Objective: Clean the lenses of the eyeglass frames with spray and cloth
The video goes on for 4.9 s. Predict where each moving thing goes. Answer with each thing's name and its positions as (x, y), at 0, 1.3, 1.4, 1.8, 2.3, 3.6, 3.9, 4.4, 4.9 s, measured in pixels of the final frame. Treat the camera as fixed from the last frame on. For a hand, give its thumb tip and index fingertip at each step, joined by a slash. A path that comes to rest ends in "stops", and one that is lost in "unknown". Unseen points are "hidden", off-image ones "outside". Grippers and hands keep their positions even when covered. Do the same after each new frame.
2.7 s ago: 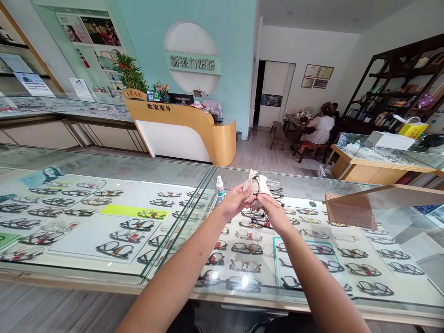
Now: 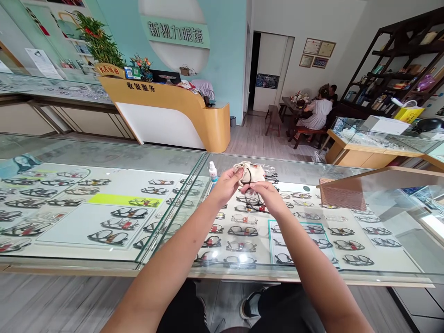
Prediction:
beige cleaning cloth: (252, 173) (253, 174) (254, 175) (254, 173) (249, 174) (254, 181) stops
thin round black eyeglasses: (249, 187) (251, 189) (249, 188) (250, 187) (269, 170) (261, 173) stops
left hand: (247, 170)/(247, 176) (255, 176)/(252, 176) (250, 170)/(248, 178) (253, 173)/(250, 176) (243, 164)/(249, 168) (262, 179)/(261, 175) stops
right hand: (248, 184)/(243, 194) (250, 184)/(245, 192) (248, 186)/(245, 196) (248, 186)/(243, 194) (272, 171)/(261, 175) (259, 176)/(251, 179) (263, 173)/(254, 175) stops

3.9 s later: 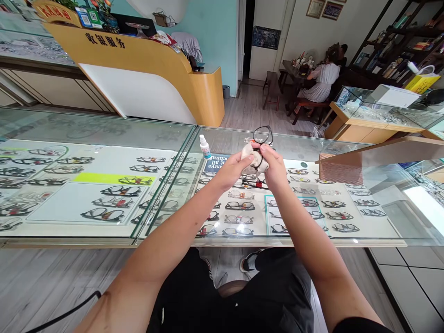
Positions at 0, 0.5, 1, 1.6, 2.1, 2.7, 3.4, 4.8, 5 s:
beige cleaning cloth: (253, 156) (251, 156) (250, 157) (248, 155) (249, 156) (266, 178) (260, 205) stops
thin round black eyeglasses: (259, 147) (261, 148) (261, 148) (255, 147) (256, 148) (282, 142) (281, 138) (251, 144) (249, 135)
left hand: (257, 155)/(258, 155) (256, 156)/(258, 151) (257, 157)/(258, 151) (250, 149)/(255, 152) (254, 151)/(257, 151) (267, 168)/(270, 180) (270, 184)/(256, 190) (246, 149)/(237, 135) (243, 141)/(233, 125)
right hand: (258, 148)/(249, 150) (257, 148)/(248, 151) (257, 148)/(247, 150) (253, 151)/(248, 160) (254, 150)/(247, 157) (292, 135)/(283, 131) (284, 138)/(273, 141) (276, 142)/(262, 150) (262, 145)/(273, 132)

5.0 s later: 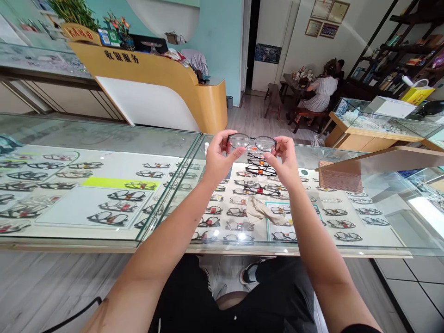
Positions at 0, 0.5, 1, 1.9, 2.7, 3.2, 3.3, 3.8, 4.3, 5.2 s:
thin round black eyeglasses: (252, 142) (260, 84) (259, 86) (259, 89) (262, 88) (259, 88) (258, 88) (254, 92) (260, 86) (265, 93)
left hand: (246, 148)/(237, 133) (249, 95)/(238, 72) (250, 101)/(232, 74) (253, 101)/(233, 79) (252, 102)/(236, 83) (253, 103)/(229, 76) (250, 99)/(231, 80) (247, 95)/(230, 86) (253, 102)/(233, 71) (256, 105)/(238, 73)
right hand: (264, 151)/(274, 140) (278, 100)/(290, 85) (275, 109)/(284, 92) (277, 107)/(282, 93) (279, 106)/(289, 83) (276, 106)/(283, 84) (275, 105)/(282, 87) (273, 104)/(276, 98) (278, 105)/(290, 77) (305, 89)/(294, 89)

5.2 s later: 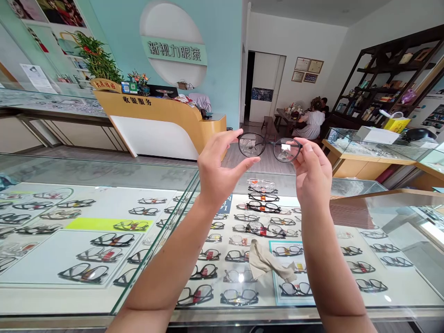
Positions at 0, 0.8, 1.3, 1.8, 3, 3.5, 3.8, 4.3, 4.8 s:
thin round black eyeglasses: (269, 147) (268, 148) (273, 170) (272, 173) (264, 159) (272, 197) (271, 216) hidden hidden
left hand: (261, 159)/(244, 133) (259, 158)/(245, 132) (266, 177)/(265, 150) (265, 181)/(267, 153) (270, 165)/(265, 168) (262, 200)/(263, 204) (259, 215)/(261, 220) (259, 213)/(260, 218) (259, 214)/(261, 216)
right hand: (305, 144)/(295, 141) (302, 144)/(287, 144) (278, 167)/(275, 165) (274, 175)/(272, 179) (267, 168)/(261, 166) (301, 155)/(298, 165) (276, 178)/(276, 189) (272, 206)/(270, 210) (269, 207)/(267, 210)

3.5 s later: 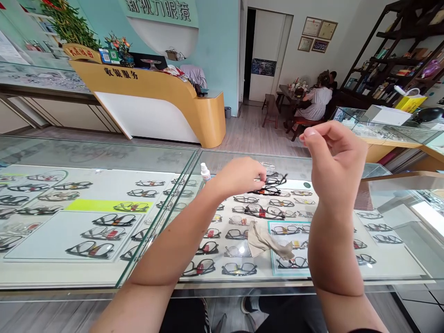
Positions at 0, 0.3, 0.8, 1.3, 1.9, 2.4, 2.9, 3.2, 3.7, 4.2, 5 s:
thin round black eyeglasses: (271, 180) (269, 200) hidden hidden (260, 201) stops
thick black eyeglasses with orange tag: (264, 191) hidden hidden hidden (267, 187) (259, 136) (251, 137) (253, 137) (263, 141) (271, 149) (280, 139)
left hand: (261, 183)/(261, 187) (257, 198)/(260, 203) (257, 196)/(258, 201) (257, 197)/(259, 199) (246, 187)/(244, 195) (268, 145)/(261, 145) (252, 141)/(252, 144) (251, 141)/(248, 141) (260, 143)/(256, 138) (252, 140)/(252, 138) (266, 156)/(276, 148)
right hand: (309, 130)/(304, 144) (276, 159)/(276, 171) (270, 189)/(269, 193) (267, 190)/(266, 193) (267, 187)/(265, 190) (271, 146)/(259, 147) (262, 153)/(249, 150) (261, 153)/(250, 151) (265, 144)/(263, 150) (272, 151)/(276, 157) (285, 140)/(284, 144)

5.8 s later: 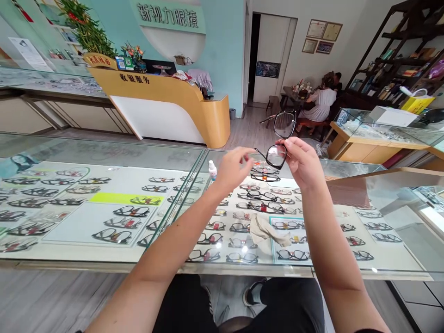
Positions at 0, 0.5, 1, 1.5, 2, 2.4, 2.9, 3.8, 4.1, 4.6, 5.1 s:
beige cleaning cloth: (266, 231) (266, 231) (266, 231) (266, 231) (266, 231) (266, 231) (266, 231) (266, 231) (276, 233) (246, 184) (238, 174)
thick black eyeglasses with orange tag: (280, 140) (267, 171) (264, 176) (251, 186) (249, 186) (259, 178) (265, 173) (282, 167) (281, 167) (285, 166) (264, 179)
small white spray bottle: (212, 170) (214, 172) (225, 181) (231, 183) (235, 183) (242, 188) (215, 167) stops
left hand: (252, 159)/(256, 154) (222, 175)/(218, 171) (222, 160)/(231, 181) (233, 167)/(233, 190) (237, 169)/(235, 191) (251, 183)/(239, 197) (221, 174)/(217, 168) (262, 212)/(265, 214) (270, 234)/(273, 233) (244, 173)/(246, 178) (230, 159)/(237, 164)
right hand: (284, 141)/(284, 146) (268, 171)/(272, 175) (263, 177)/(268, 180) (251, 185)/(255, 188) (251, 186)/(254, 189) (262, 177)/(264, 181) (269, 174)/(270, 178) (285, 165)/(287, 171) (283, 166)/(285, 171) (288, 165)/(289, 170) (268, 177)/(270, 181)

